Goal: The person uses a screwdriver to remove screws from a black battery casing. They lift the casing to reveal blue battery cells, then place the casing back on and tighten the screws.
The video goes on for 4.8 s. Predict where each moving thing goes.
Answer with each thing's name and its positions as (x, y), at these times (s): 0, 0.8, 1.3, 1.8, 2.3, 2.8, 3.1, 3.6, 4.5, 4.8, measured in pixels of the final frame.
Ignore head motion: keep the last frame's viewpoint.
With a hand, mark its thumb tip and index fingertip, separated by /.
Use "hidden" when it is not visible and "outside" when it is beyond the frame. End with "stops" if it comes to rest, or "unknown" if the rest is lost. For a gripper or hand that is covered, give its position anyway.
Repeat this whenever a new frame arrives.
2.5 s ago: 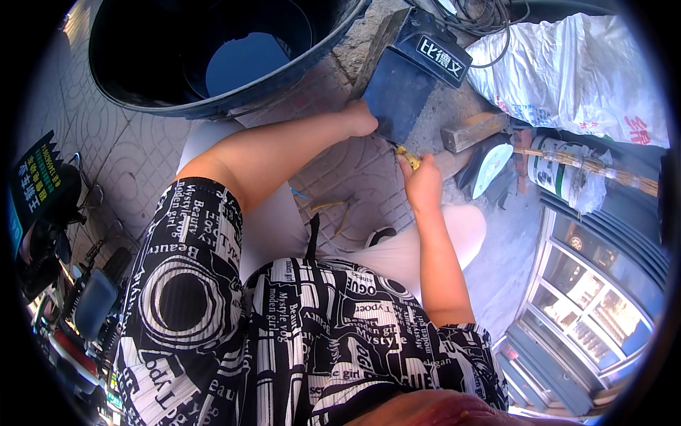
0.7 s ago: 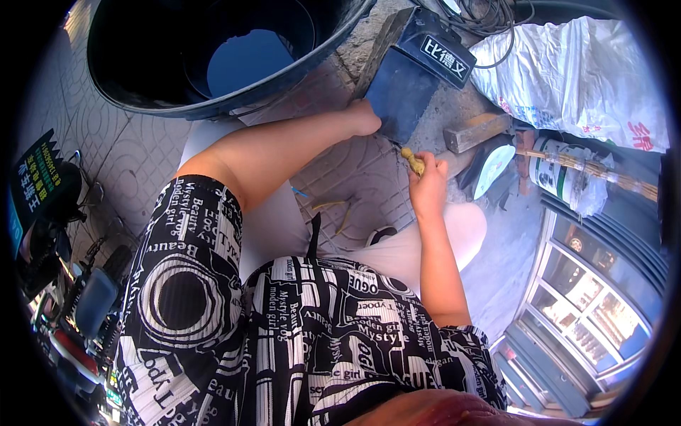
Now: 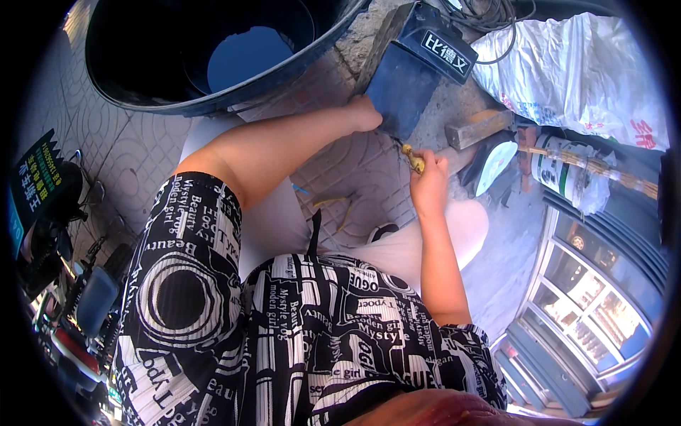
left hand: (375, 118)/(365, 100) (386, 125)/(378, 117) (406, 136)/(416, 143) (405, 141)/(414, 144) (410, 148)/(420, 151) (417, 144)/(422, 147) (412, 144)/(422, 149) (415, 144)/(422, 148) (408, 141)/(414, 144) (412, 144)/(419, 147)
right hand: (409, 165)/(424, 155) (414, 161)/(425, 157) (402, 155)/(412, 142) (429, 170)/(430, 149) (423, 173)/(429, 154) (422, 165)/(430, 151) (419, 162)/(429, 159) (427, 164)/(437, 162) (418, 165)/(433, 158) (417, 169)/(431, 155)

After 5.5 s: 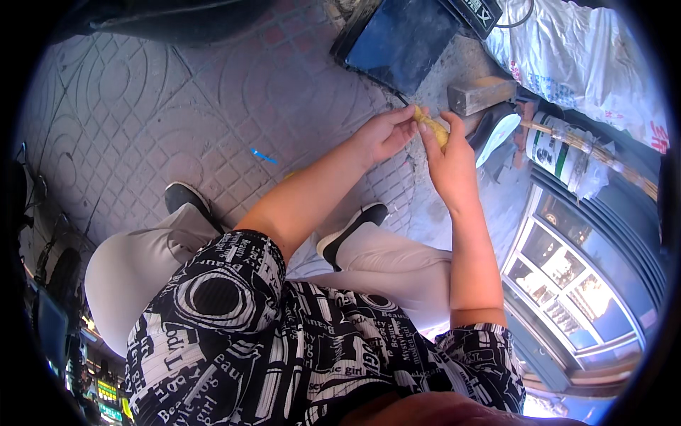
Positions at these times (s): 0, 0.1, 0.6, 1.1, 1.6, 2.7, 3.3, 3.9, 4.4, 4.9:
yellow-handled screwdriver: (424, 118) (423, 119) (426, 120) (423, 124) (394, 107) (376, 92) (367, 97) (353, 95) (355, 88) (356, 84)
left hand: (407, 101)/(419, 109) (406, 100)/(418, 110) (407, 100)/(419, 107) (410, 113)/(424, 113) (377, 98)/(388, 93) (352, 78)/(381, 87) (338, 79)/(368, 87) (327, 64)/(358, 72) (330, 63)/(353, 73) (331, 66)/(348, 73)
right hand: (428, 136)/(438, 124) (427, 135)/(438, 122) (430, 135)/(442, 119) (429, 143)/(440, 127) (405, 127)/(411, 104) (385, 82)/(382, 102) (370, 113)/(384, 93) (370, 118)/(381, 107) (367, 111)/(380, 100) (363, 101)/(377, 101)

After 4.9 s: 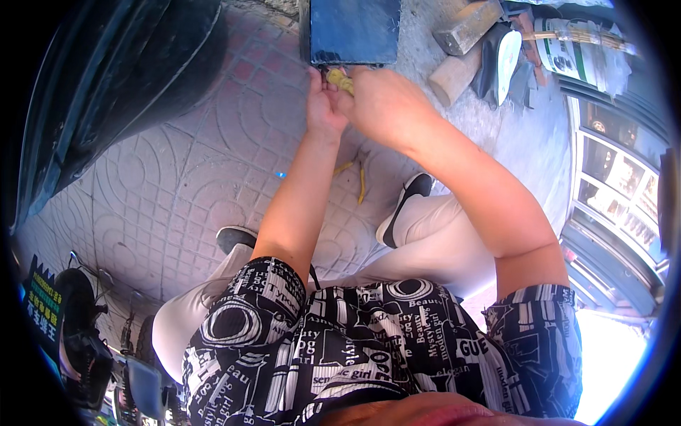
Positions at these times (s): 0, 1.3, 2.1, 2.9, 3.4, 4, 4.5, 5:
left hand: (311, 70)/(330, 68) (312, 66)/(328, 70) (310, 70)/(334, 65) (312, 68)/(332, 65) (315, 67)/(338, 62) (318, 65)/(337, 62) (317, 66)/(331, 66) (329, 67)/(351, 62)
right hand: (343, 93)/(360, 86) (361, 95)/(370, 73) (348, 99)/(363, 80) (345, 78)/(371, 82) (342, 93)/(361, 74) (339, 93)/(361, 73) (363, 84)/(360, 65) (357, 82)/(349, 71)

